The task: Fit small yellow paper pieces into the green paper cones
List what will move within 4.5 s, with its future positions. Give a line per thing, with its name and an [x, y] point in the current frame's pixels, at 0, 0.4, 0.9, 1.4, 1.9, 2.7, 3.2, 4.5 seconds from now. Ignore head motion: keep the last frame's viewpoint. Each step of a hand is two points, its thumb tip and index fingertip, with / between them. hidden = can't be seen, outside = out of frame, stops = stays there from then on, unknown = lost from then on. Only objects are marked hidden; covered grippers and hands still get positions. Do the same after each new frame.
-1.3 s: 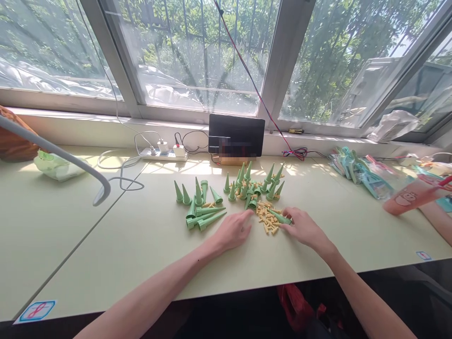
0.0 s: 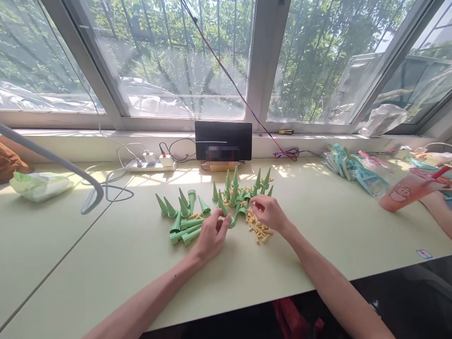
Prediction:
small yellow paper piece: hidden hidden hidden [251, 220] [251, 219] [245, 219] [242, 212] [238, 216]
left hand: [231, 217]/[226, 223] [233, 220]/[227, 225] [234, 221]/[227, 227] [233, 220]/[227, 226] [234, 220]/[228, 226] [233, 221]/[228, 226] [232, 218]/[230, 220] [235, 219]/[232, 212]
right hand: [254, 206]/[250, 207] [253, 213]/[250, 217] [252, 217]/[251, 220] [248, 225]/[249, 222] [251, 224]/[248, 222] [244, 220]/[245, 224] [241, 214]/[243, 219] [241, 208]/[242, 213]

